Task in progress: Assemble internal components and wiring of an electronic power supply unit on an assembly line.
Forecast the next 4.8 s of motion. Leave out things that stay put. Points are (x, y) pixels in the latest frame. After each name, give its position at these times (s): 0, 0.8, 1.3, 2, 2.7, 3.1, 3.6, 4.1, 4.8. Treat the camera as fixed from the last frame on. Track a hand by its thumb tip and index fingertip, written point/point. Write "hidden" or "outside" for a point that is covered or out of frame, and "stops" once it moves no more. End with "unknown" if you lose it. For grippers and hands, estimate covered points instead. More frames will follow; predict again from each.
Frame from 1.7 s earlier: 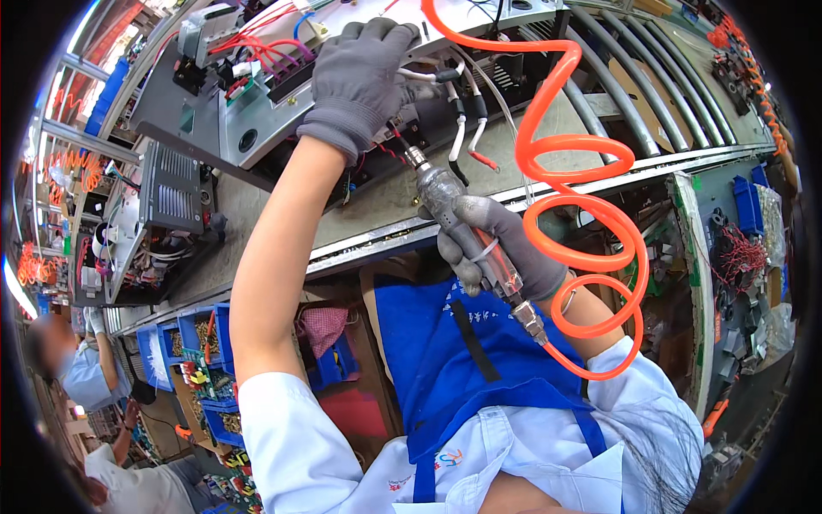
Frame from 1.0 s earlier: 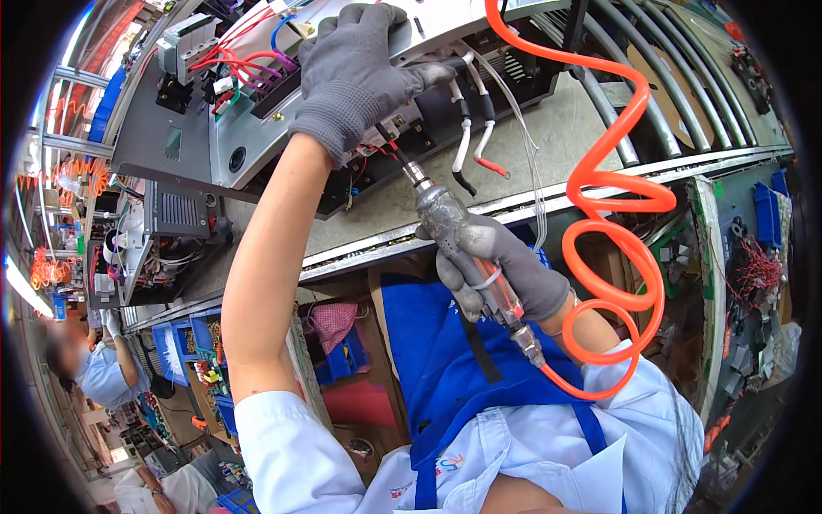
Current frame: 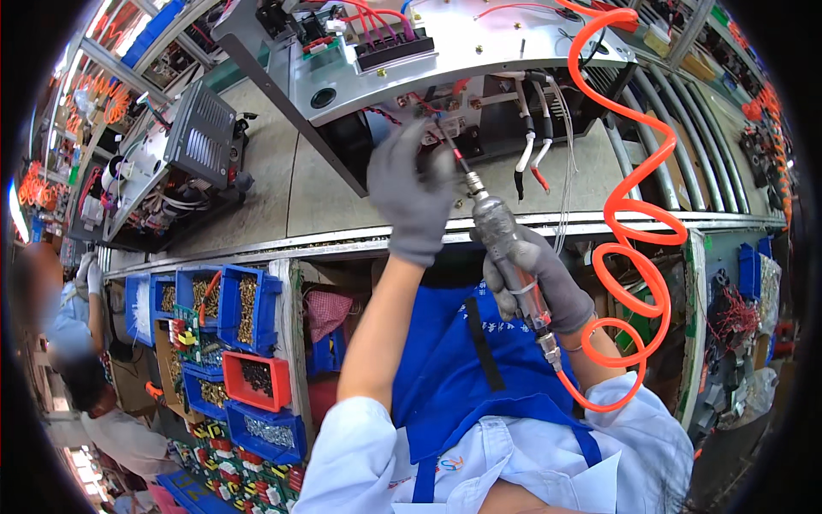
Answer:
pneumatic screwdriver: (506, 251) (503, 241) (484, 249) (532, 259) (598, 187) (590, 195) stops
red and black twisted wire: (383, 114) (383, 114) (383, 114) (383, 114) (444, 146) (430, 170) (343, 164) (371, 153) (371, 153)
small green circuit board: (394, 178) (394, 178) (394, 178) hidden hidden hidden (396, 175) (433, 169) (441, 172)
left hand: (449, 153)/(426, 126) (429, 238)/(425, 228) (429, 240)/(426, 231) (409, 195)/(384, 171) (381, 121)/(375, 119) (362, 144)/(368, 130) (370, 211)/(346, 186) (423, 163)/(435, 164) (434, 165)/(439, 172)
right hand: (512, 242)/(486, 246) (538, 212)/(463, 227) (487, 234)/(458, 236) (553, 243)/(498, 254) (587, 194)/(602, 186) (659, 171)/(666, 155) (404, 188)/(413, 181) (460, 185)/(455, 172) (456, 148)/(453, 152)

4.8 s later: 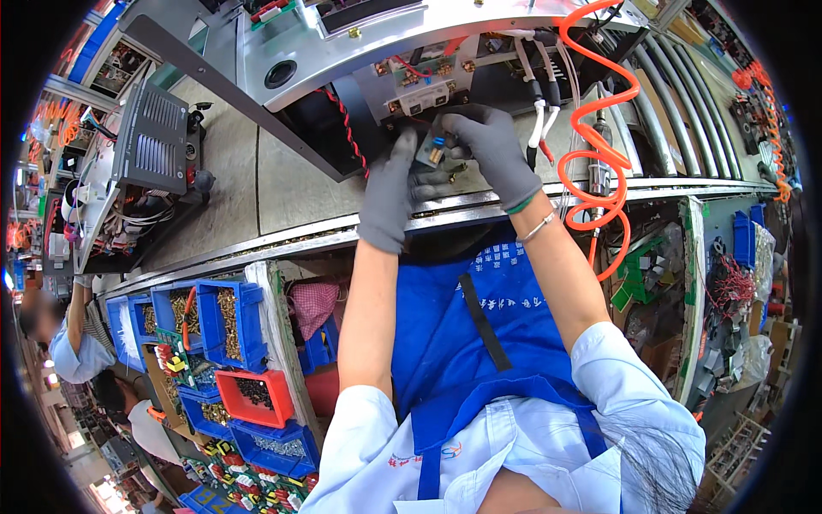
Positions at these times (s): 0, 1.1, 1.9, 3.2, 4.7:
small green circuit board: (433, 149) (435, 128) (417, 121) stops
left hand: (421, 138)/(426, 145) (404, 113)/(420, 94) (408, 124)/(404, 111) (415, 125)/(416, 112) (413, 124)/(403, 115)
right hand: (445, 117)/(441, 121) (456, 143)/(456, 127) (448, 184)/(449, 177) (433, 118)/(439, 109) (441, 118)/(441, 103)

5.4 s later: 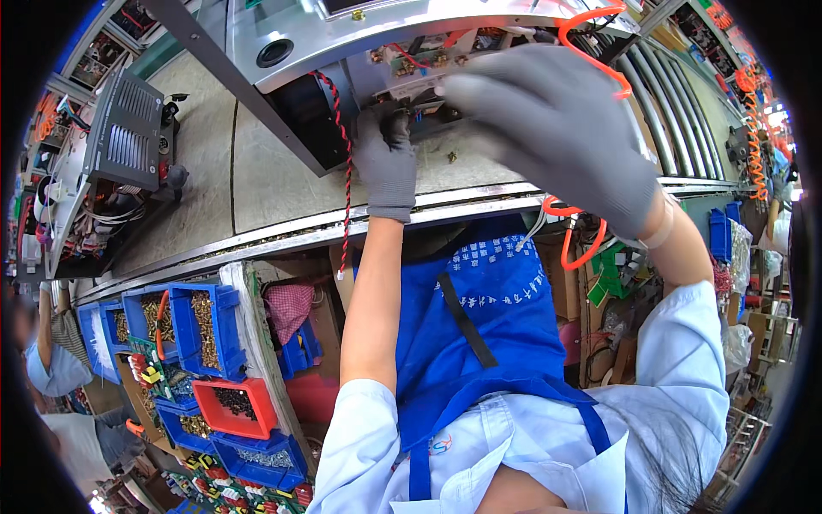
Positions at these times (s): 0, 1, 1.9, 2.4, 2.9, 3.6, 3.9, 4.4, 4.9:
pneumatic screwdriver: hidden (644, 258) (476, 249) (468, 249) (493, 248) (479, 249) (480, 253) (465, 261) (555, 280)
left hand: (403, 117)/(391, 108) (389, 113)/(381, 103) (388, 117)/(383, 108) (392, 113)/(386, 106) (392, 111)/(387, 104) (397, 107)/(385, 102) (391, 109)/(377, 104) (455, 155)/(441, 140) (424, 149)/(429, 140)
right hand: (488, 122)/(461, 85) (661, 274)/(622, 221) (488, 257)/(455, 205) (445, 262)/(469, 196) (516, 225)/(457, 217) (494, 227)/(459, 202) (486, 234)/(460, 197) (505, 248)/(465, 210) (563, 295)/(528, 234)

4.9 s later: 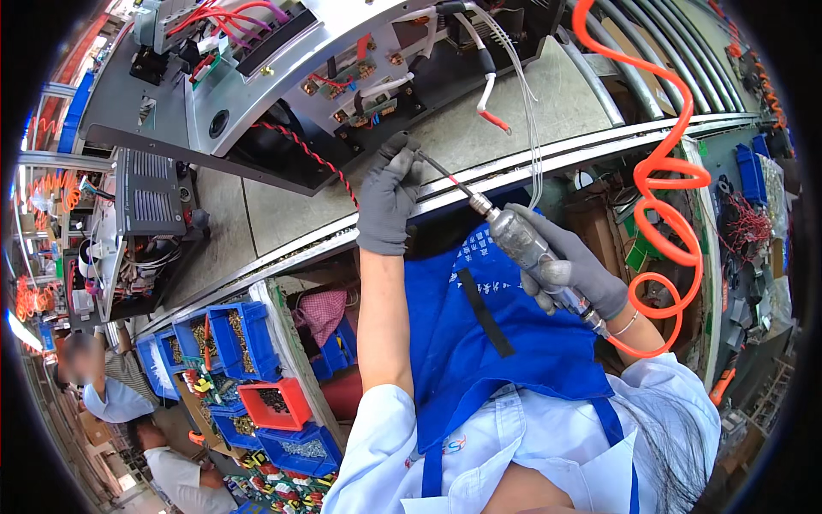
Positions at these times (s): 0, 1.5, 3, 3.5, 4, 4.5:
pneumatic screwdriver: (533, 257) (573, 246) (545, 266) (498, 237) (473, 229) (462, 221)
white cable with red tip: (484, 98) (484, 98) (429, 80) (408, 78) (401, 76) (394, 80)
brass screw: (412, 148) (455, 112) (456, 145) (442, 104) hidden hidden
left hand: (397, 150)/(401, 141) (431, 142)/(494, 149) (372, 101)/(371, 84) (354, 97)/(346, 84) (345, 102)/(343, 88) (338, 112)/(333, 105)
right hand: (543, 272)/(511, 211) (589, 278)/(545, 206) (561, 289)/(514, 227) (513, 257)/(487, 187) (469, 245)/(467, 174) (468, 222)/(448, 177)

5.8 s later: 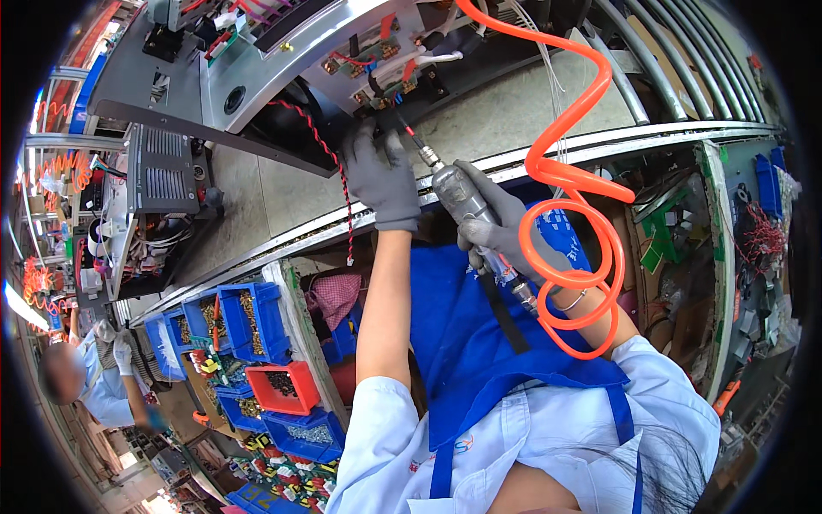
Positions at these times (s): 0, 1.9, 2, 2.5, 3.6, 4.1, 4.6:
pneumatic screwdriver: (475, 225) (471, 223) (470, 224) (639, 269) (683, 155) stops
left hand: (395, 131)/(374, 121) (399, 60)/(389, 78) (396, 58)/(390, 75) (403, 69)/(377, 71) (438, 51)/(420, 59) (438, 55)/(416, 66) (443, 70)/(413, 63)
right hand: (463, 229)/(459, 173) (472, 207)/(453, 171) (467, 209)/(453, 171) (674, 251)/(630, 218) (682, 169)/(662, 155) (473, 45)/(449, 17) (512, 15)/outside

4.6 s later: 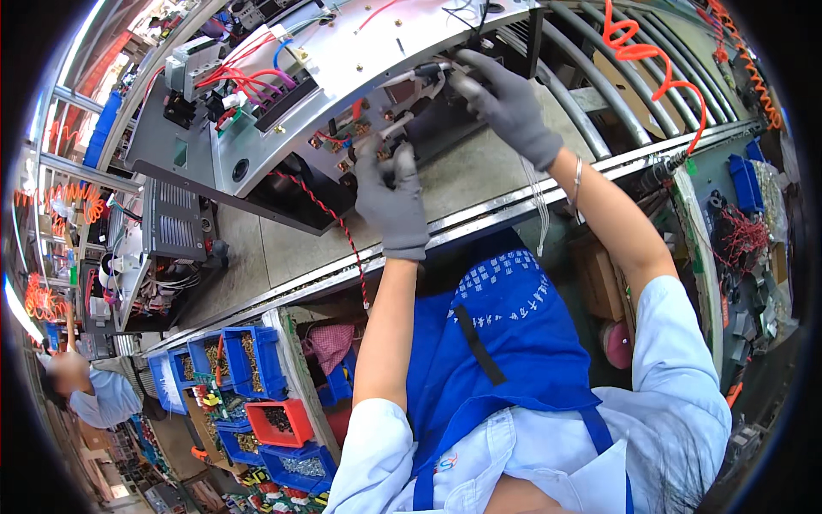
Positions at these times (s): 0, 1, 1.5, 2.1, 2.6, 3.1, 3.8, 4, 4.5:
power supply chassis: (327, 103) (327, 103) (327, 103) (316, 111) (333, 107) (333, 106) (303, 91) (305, 96) (302, 108)
red and black twisted wire: (338, 218) (345, 194) (318, 189) (315, 181) (315, 181) (315, 181) hidden hidden hidden
thin white wire bundle: (536, 186) (501, 145) (505, 79) (465, 112) (481, 148) (474, 146) (483, 71) stops
left hand: (401, 144)/(378, 139) (373, 228)/(370, 225) (332, 224)/(320, 206) (183, 182)/(195, 170) (207, 162)/(230, 142) (214, 156)/(233, 133) (221, 174)/(225, 147) (230, 169)/(230, 150) (253, 258)/(268, 234)
right hand: (451, 88)/(449, 59) (493, 168)/(503, 166) (486, 100)/(488, 88) (458, 151)/(457, 136) (471, 172)/(472, 171) (454, 171)/(445, 160) (401, 44)/(388, 30) (389, 15)/(376, 1) (237, 39)/(240, 10)

